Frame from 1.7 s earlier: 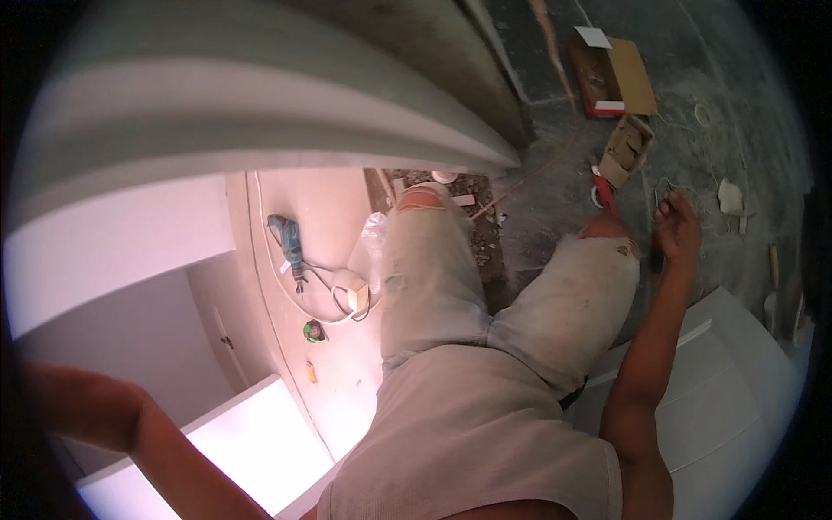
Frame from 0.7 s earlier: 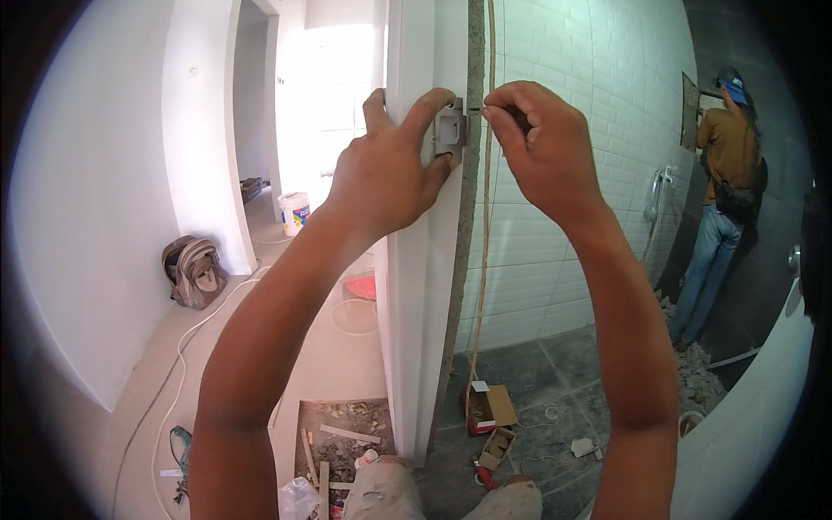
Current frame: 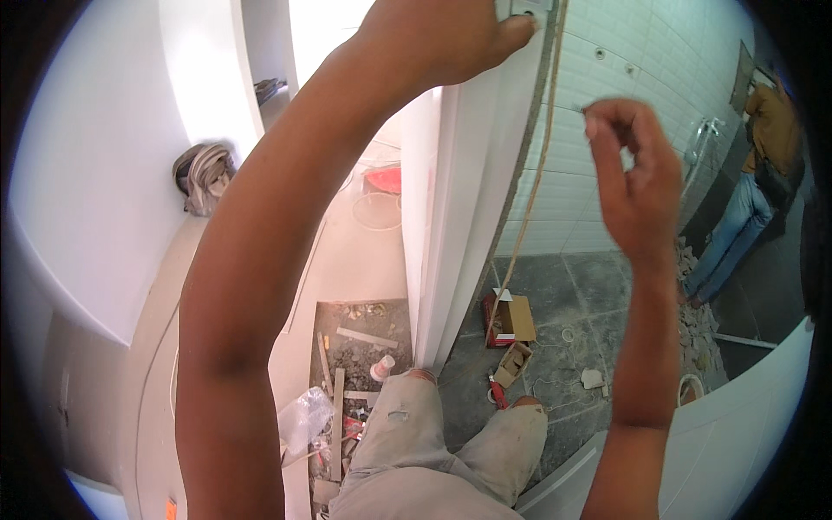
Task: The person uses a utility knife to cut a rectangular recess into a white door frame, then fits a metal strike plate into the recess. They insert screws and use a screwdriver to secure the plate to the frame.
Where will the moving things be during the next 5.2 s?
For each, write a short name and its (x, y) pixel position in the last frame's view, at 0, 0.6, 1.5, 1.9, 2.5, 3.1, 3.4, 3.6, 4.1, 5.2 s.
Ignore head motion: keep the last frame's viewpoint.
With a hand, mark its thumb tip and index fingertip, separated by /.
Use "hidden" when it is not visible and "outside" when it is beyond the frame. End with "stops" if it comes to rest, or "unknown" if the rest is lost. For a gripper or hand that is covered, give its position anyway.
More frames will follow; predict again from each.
small black screw: (580, 110) (566, 236) hidden hidden hidden hidden hidden hidden hidden hidden
screwdriver with red and black handle: hidden hidden hidden hidden hidden (534, 418) (534, 418) (534, 418) (528, 422) (479, 395)
left hand: (522, 19)/outside (517, 20)/outside (418, 300)/(394, 273) (413, 423)/(425, 419) (309, 493)/(306, 490) (318, 277)/(321, 265) (364, 180)/(343, 176) (361, 173)/(347, 166) (377, 204)/(347, 190) (405, 341)/(411, 338)
right hand: (594, 125)/(593, 119) (575, 246)/(577, 243) (493, 356)/(495, 350) (422, 433)/(425, 424) (505, 478)/(510, 479) (536, 433)/(531, 438) (507, 486)/(505, 491) (510, 482)/(518, 481) (519, 431)/(527, 431) (485, 427)/(496, 401)

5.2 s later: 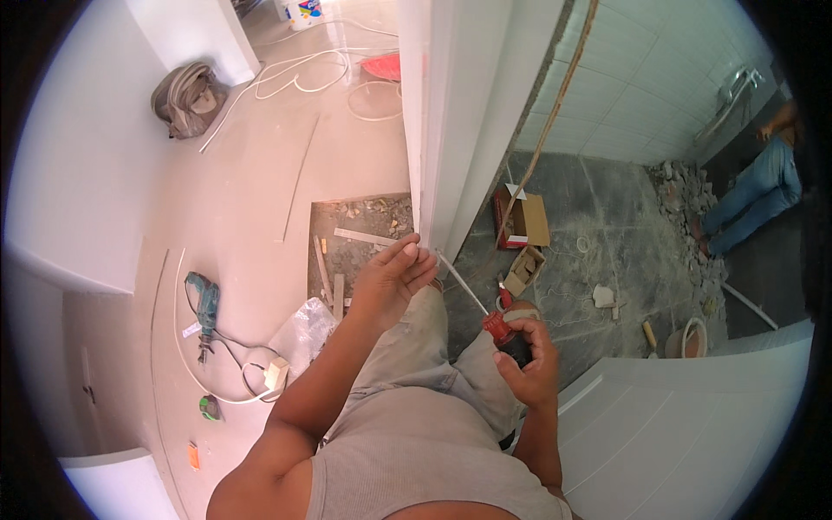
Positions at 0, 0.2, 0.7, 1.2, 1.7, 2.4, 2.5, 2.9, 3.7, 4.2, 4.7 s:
small black screw: hidden (429, 243) (425, 243) (441, 212) (515, 166) (491, 164) (487, 162) (549, 106) (587, 95) (596, 96) (554, 91)
screwdriver with red and black handle: (493, 321) (488, 319) (480, 323) (487, 317) (548, 302) (537, 293) (536, 292) (600, 258) (632, 246) (640, 259) (612, 245)
left hand: (407, 247)/(415, 242) (409, 240)/(413, 236) (412, 235)/(417, 228) (439, 223)/(438, 201) unknown
right hand: (496, 355)/(510, 324) (494, 353)/(507, 323) (488, 351)/(498, 325) (495, 348)/(498, 317) (545, 339)/(545, 299) (535, 328)/(534, 292) (537, 324)/(535, 289) (591, 300)/(599, 266) (624, 288)/(624, 250) (629, 297)/(633, 259) (603, 282)/(610, 247)

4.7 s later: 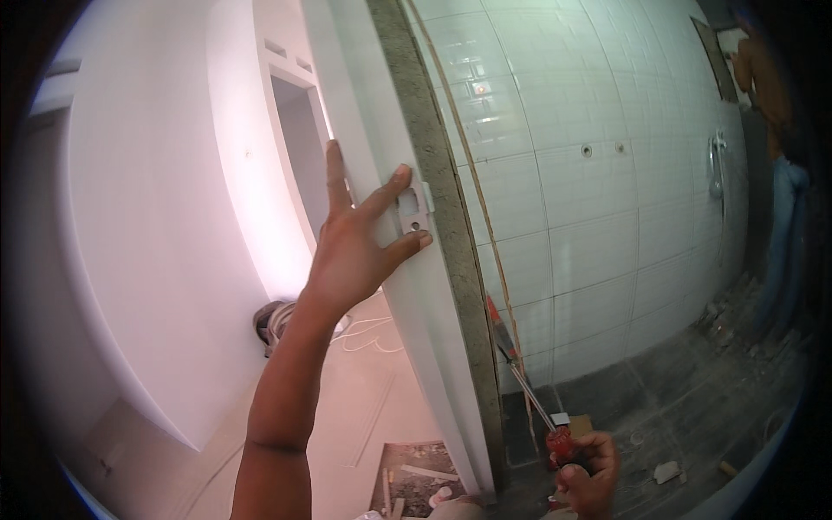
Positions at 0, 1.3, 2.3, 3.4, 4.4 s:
metal strike plate: (411, 205) (346, 198) (333, 220) (407, 208) (422, 202)
small black screw: (503, 354) (468, 411) (364, 414) (536, 289) (434, 222)
screwdriver with red and black handle: (556, 438) (531, 463) (460, 426) (588, 389) (564, 295)
left hand: (417, 238)/(405, 173) (359, 226)/(332, 165) (352, 255)/(312, 180) (410, 233)/(400, 176) (428, 231)/(422, 166)
right hand: (565, 465)/(574, 439) (548, 478)/(542, 462) (492, 434)/(472, 421) (594, 417)/(604, 388) (593, 360)/(602, 299)

